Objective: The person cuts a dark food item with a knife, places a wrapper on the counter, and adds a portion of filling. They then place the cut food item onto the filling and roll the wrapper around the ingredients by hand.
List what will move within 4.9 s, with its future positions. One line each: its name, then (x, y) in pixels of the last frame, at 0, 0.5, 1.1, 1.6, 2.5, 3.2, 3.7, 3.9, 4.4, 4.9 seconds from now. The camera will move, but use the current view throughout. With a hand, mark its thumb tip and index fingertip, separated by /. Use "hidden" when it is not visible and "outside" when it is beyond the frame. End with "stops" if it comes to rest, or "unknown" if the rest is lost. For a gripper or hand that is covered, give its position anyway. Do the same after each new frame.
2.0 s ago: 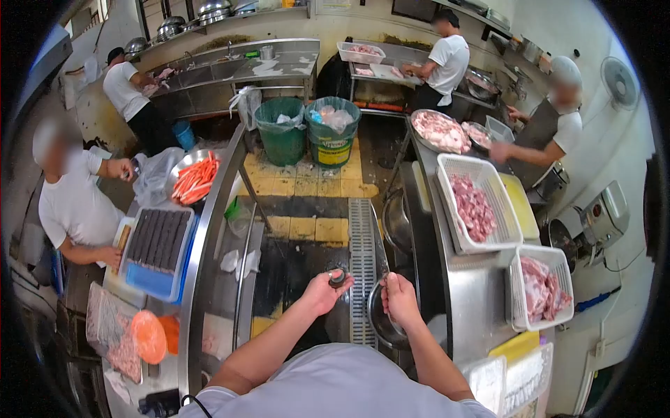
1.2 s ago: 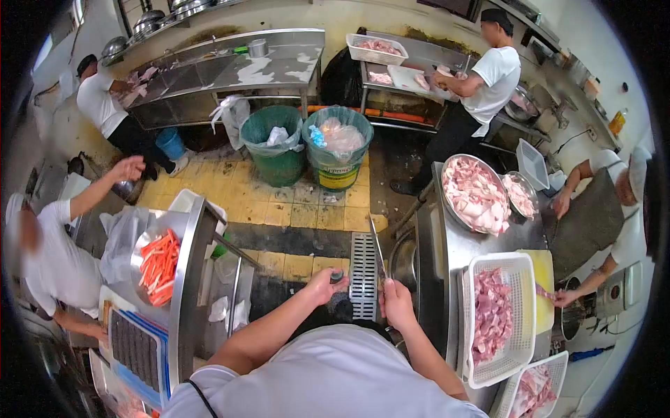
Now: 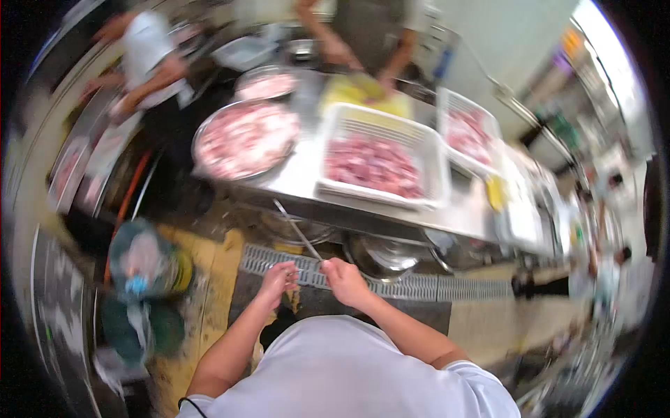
knife with wooden handle: (309, 245) (506, 306) (550, 300) (564, 283) (571, 229) (567, 213) (566, 213) (565, 213) stops
left hand: (292, 267)/(295, 266) (483, 305)/(479, 307) (547, 273)/(541, 284) (559, 273)/(555, 273) (546, 205)/(543, 200) (560, 196)/(559, 195) (563, 198)/(561, 195) (562, 198)/(560, 195) (561, 199)/(561, 197) (556, 197)/(555, 197)
right hand: (325, 262)/(327, 273) (504, 323)/(491, 327) (549, 310)/(541, 312) (563, 292)/(558, 293) (573, 236)/(570, 241) (571, 220)/(567, 225) (570, 219)/(566, 225) (570, 219)/(565, 225) (568, 219)/(565, 225) (564, 217)/(562, 222)

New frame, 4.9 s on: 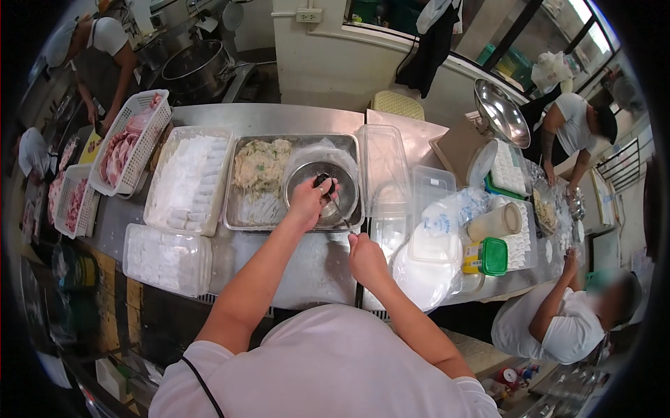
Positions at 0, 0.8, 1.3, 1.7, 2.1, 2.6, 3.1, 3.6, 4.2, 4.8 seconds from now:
knife with wooden handle: (344, 219) (350, 223) (349, 220) (350, 227) (349, 228) (352, 240) (353, 233) (354, 232) (353, 231) (353, 226)
right hand: (351, 236)/(357, 247) (363, 227)/(354, 246) (360, 237)/(358, 250) (360, 244)/(361, 257) (359, 245)/(359, 258) (366, 246)/(356, 266) (364, 249)/(356, 267) (363, 249)/(364, 263) (362, 249)/(364, 263) (360, 244)/(364, 253)

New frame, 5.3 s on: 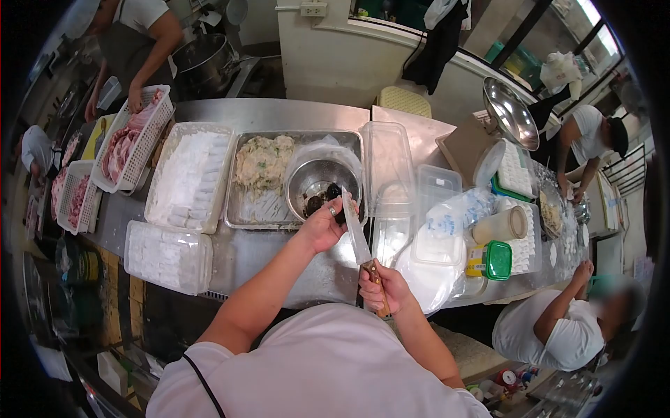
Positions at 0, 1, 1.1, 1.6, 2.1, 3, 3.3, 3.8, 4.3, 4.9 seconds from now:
knife with wooden handle: (362, 251) (358, 232) (354, 230) (352, 234) (352, 232) (370, 244) (378, 238) (379, 244) (382, 245) (362, 232)
dark century egg piece: (339, 212) (316, 186) (319, 188) (331, 194) (332, 196) hidden hidden hidden hidden hidden
left hand: (337, 198)/(348, 195) (316, 176)/(326, 173) (318, 180)/(328, 175) (331, 187)/(338, 179) (329, 188)/(338, 182) (342, 183)/(351, 182) (330, 180)/(332, 171) (339, 200)/(335, 187) (344, 195)/(342, 184) (334, 188)/(339, 184)
right hand: (376, 259)/(367, 278) (369, 247)/(361, 264) (366, 247)/(360, 263) (361, 251)/(362, 267) (360, 251)/(364, 260) (383, 251)/(372, 269) (392, 247)/(378, 264) (393, 251)/(378, 269) (395, 252)/(380, 268) (372, 248)/(364, 263)

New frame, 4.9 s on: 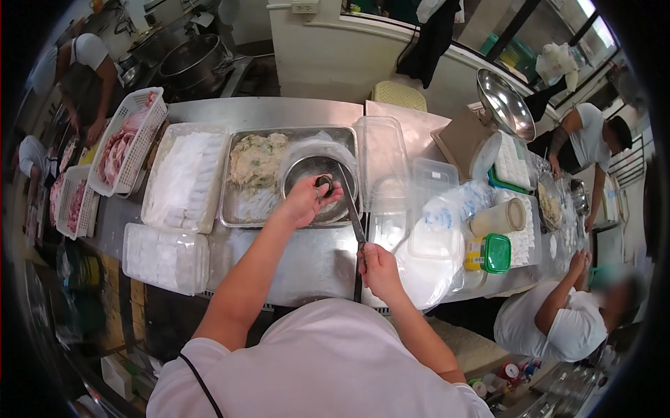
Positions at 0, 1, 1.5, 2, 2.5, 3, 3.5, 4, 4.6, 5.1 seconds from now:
dark century egg piece: (325, 185) (323, 192) (327, 192) (320, 190) (319, 196) (317, 188) (311, 182) (325, 189) (330, 192) (322, 194)
left hand: (327, 184)/(333, 179) (324, 195)/(329, 182) (328, 195)/(333, 184) (318, 188)/(327, 182) (324, 185)/(328, 182) (325, 194)/(323, 188) (313, 180)/(319, 175) (326, 188)/(332, 179) (328, 188)/(338, 180) (321, 182)/(334, 180)
right hand: (367, 243)/(359, 259) (355, 251)/(359, 265) (357, 251)/(361, 264) (360, 241)/(352, 259) (364, 240)/(351, 260) (373, 239)/(359, 256) (372, 244)/(360, 259) (355, 245)/(355, 260) (356, 245)/(358, 258) (361, 240)/(347, 259)

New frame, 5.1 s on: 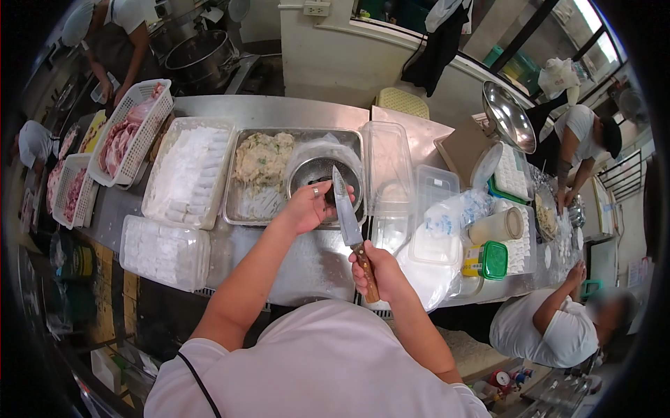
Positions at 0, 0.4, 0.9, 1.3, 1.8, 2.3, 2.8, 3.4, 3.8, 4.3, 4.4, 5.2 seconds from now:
knife with wooden handle: (353, 234) (354, 232) (354, 223) (355, 223) (357, 224) (358, 233) (366, 238) (372, 233) (356, 225) (357, 226) (357, 226) (353, 236)
dark century egg piece: (331, 195) (332, 194) (331, 189) (335, 190) (335, 191) (335, 196) (331, 187) (326, 180) (335, 186) (339, 189) (339, 189) (333, 201)
left hand: (331, 183)/(343, 182) (332, 187)/(341, 182) (333, 181)/(341, 180) (339, 181)/(346, 179) (334, 184)/(343, 182) (334, 182)/(340, 179) (338, 183)/(340, 179) (330, 168)/(336, 171) (330, 178)/(340, 175) (341, 179)/(348, 177) (341, 180)/(349, 178) (329, 184)/(344, 183)
right hand: (367, 241)/(353, 260) (367, 242)/(352, 261) (363, 243)/(360, 256) (364, 244)/(364, 258) (361, 241)/(367, 253) (374, 239)/(359, 259) (380, 247)/(368, 264) (385, 243)/(369, 260) (366, 245)/(359, 258) (367, 246)/(363, 259) (365, 247)/(364, 260) (370, 244)/(354, 263)

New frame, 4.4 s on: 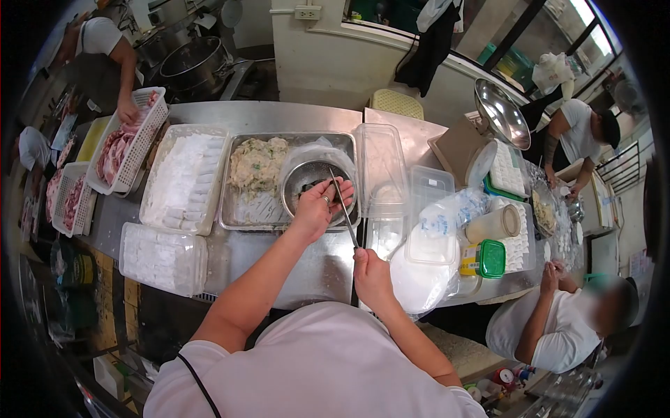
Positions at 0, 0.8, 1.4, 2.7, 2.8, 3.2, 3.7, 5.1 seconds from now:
knife with wooden handle: (351, 229) (346, 239) (363, 241) (368, 241) (366, 239) (352, 232) (355, 231) (347, 225)
dark century egg piece: (332, 192) (325, 204) hidden hidden hidden hidden hidden hidden
dark century egg piece: hidden hidden hidden (324, 200) (325, 189) (320, 186) (296, 167) (322, 178)
left hand: (333, 183)/(341, 180) (321, 187)/(336, 186) (344, 186)/(344, 185) (331, 192)/(336, 191) (324, 181)/(333, 181) (316, 179)/(329, 175) (299, 160)/(306, 158) (322, 177)/(330, 173)
right hand: (359, 249)/(358, 262) (364, 246)/(348, 265) (378, 249)/(365, 267) (383, 248)/(367, 267) (380, 248)/(366, 266) (363, 249)/(354, 263) (366, 248)/(357, 262) (358, 243)/(353, 257)

